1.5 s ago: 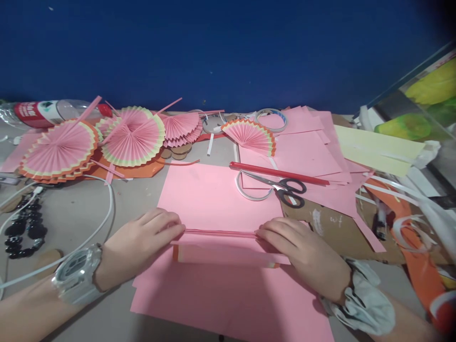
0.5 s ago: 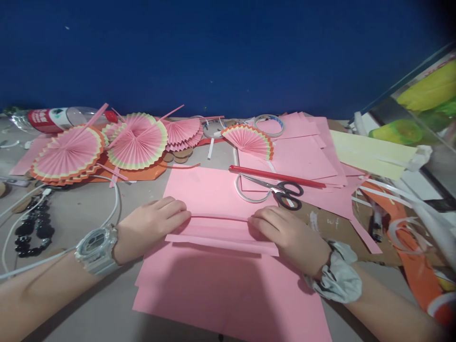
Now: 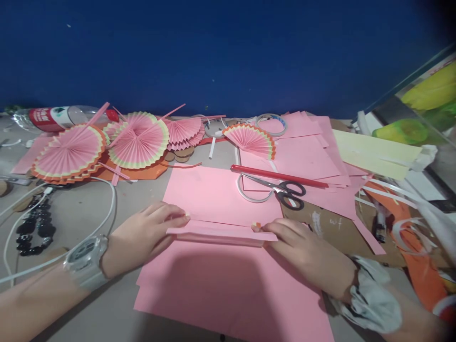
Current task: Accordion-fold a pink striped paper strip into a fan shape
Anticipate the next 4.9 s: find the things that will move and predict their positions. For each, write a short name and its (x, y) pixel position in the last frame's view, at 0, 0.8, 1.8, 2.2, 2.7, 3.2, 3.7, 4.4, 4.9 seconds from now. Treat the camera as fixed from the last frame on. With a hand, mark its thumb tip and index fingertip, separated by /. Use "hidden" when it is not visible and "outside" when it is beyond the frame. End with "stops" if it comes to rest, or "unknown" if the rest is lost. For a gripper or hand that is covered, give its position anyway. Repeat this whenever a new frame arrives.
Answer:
pink paper strip with orange and yellow edges: (222, 233) (220, 232) (225, 216) (219, 238) (219, 232) (218, 225) (217, 225) (215, 218) (216, 212)
left hand: (166, 230)/(187, 222) (177, 216)/(187, 218) unknown
right hand: (276, 242)/(261, 241) (269, 225)/(257, 225) (277, 232)/(271, 246) (266, 261)/(261, 272) (255, 259)/(245, 256) (229, 249)/(228, 254) (230, 248)/(227, 252) (231, 236)/(235, 235) (233, 233)/(229, 238)

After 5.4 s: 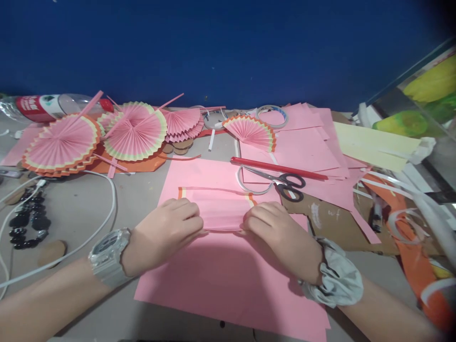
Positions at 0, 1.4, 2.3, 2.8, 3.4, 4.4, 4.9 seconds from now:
pink paper strip with orange and yellow edges: (219, 210) (220, 214) (222, 226) (220, 254) (220, 255) (223, 239) (221, 241)
left hand: (205, 228)/(197, 231) (182, 231)/(179, 236) (195, 233)/(193, 240) (200, 230)/(200, 233) (212, 227)/(212, 229) (180, 220)/(189, 225) (189, 223)/(197, 225)
right hand: (242, 229)/(249, 233) (260, 232)/(259, 235) (263, 235)/(260, 243) (246, 226)/(249, 234) (226, 226)/(228, 229) (285, 235)/(261, 235) (255, 225)/(246, 230)

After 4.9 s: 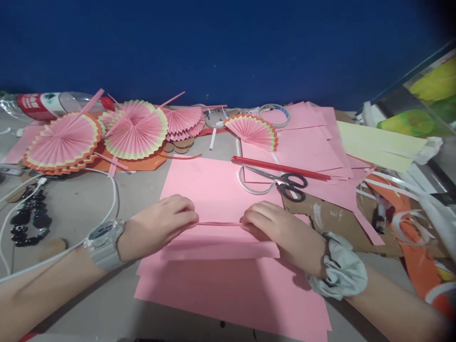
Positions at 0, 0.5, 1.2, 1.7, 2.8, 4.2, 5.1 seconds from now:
pink paper strip with orange and yellow edges: (221, 240) (221, 237) (222, 237) (223, 241) (226, 249) (223, 258) (230, 221)
left hand: (189, 222)/(197, 224) (181, 222)/(183, 219) (166, 220)/(181, 218) (166, 224)/(185, 221) (195, 226)/(189, 224) (185, 250)/(191, 250) (189, 218)/(202, 209)
right hand: (256, 225)/(247, 230) (270, 225)/(254, 228) (272, 225)/(257, 225) (281, 237)/(257, 228) (271, 245)/(258, 240) (271, 246)/(261, 248) (274, 213)/(260, 202)

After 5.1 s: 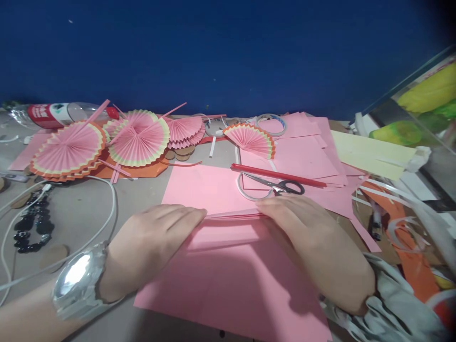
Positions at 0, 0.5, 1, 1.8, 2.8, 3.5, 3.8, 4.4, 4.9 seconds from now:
pink paper strip with orange and yellow edges: (229, 228) (230, 246) (225, 252) (229, 249) (232, 234) (231, 239) (232, 243) (231, 246) (231, 242)
left hand: (191, 225)/(202, 216) (220, 241)/(225, 245) (215, 235)/(206, 255) (227, 230)/(221, 240) unknown
right hand: (272, 220)/(259, 209) (243, 237)/(245, 247) (237, 238)/(237, 251) (247, 227)/(244, 241) (240, 227)/(237, 228) (247, 227)/(241, 224) (250, 229)/(243, 228) (249, 229)/(242, 240) (250, 223)/(248, 224)

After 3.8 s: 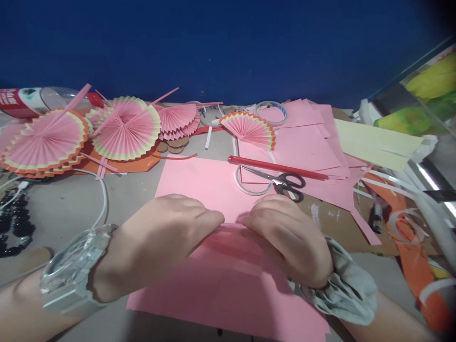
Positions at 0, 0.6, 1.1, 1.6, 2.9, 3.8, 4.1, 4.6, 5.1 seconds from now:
pink paper strip with orange and yellow edges: (229, 243) (228, 247) (229, 241) (224, 254) (222, 247) (210, 219) stops
left hand: (215, 226)/(219, 223) (216, 232)/(216, 243) (209, 222)/(213, 218) (215, 228)/(207, 237) (178, 256)/(189, 264) (199, 238)/(208, 234) (196, 236)/(198, 238) (193, 238)/(199, 241) (185, 233)/(180, 242)
right hand: (248, 228)/(241, 226) (248, 228)/(240, 240) (249, 221)/(246, 222) (242, 224)/(240, 231) (267, 264)/(262, 274) (229, 244)/(215, 226) (249, 244)/(232, 235) (243, 243)/(232, 242) (237, 238)/(240, 249)

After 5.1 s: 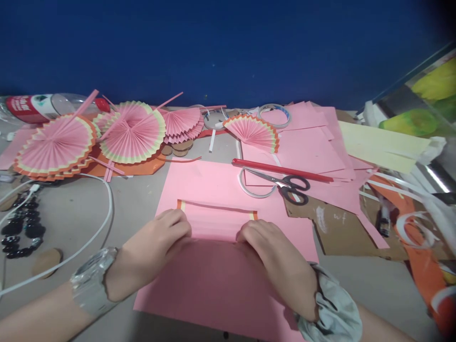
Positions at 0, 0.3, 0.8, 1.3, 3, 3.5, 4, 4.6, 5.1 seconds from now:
pink paper strip with orange and yellow edges: (217, 223) (217, 222) (216, 222) (216, 223) (227, 273) (216, 244) (220, 240) (224, 244) (225, 244)
left hand: (190, 235)/(185, 244) (181, 235)/(184, 239) (175, 234)/(174, 240) (176, 229)/(173, 237) (175, 237)/(178, 240) (201, 229)/(196, 232) (208, 227)/(208, 227) (177, 227)/(193, 227) (190, 223)/(190, 223)
right hand: (242, 241)/(246, 252) (251, 239)/(248, 248) (259, 241)/(261, 246) (258, 239)/(261, 245) (272, 236)/(275, 248) (230, 231)/(235, 234) (231, 229)/(234, 229) (272, 240)/(257, 239) (262, 231)/(266, 239)

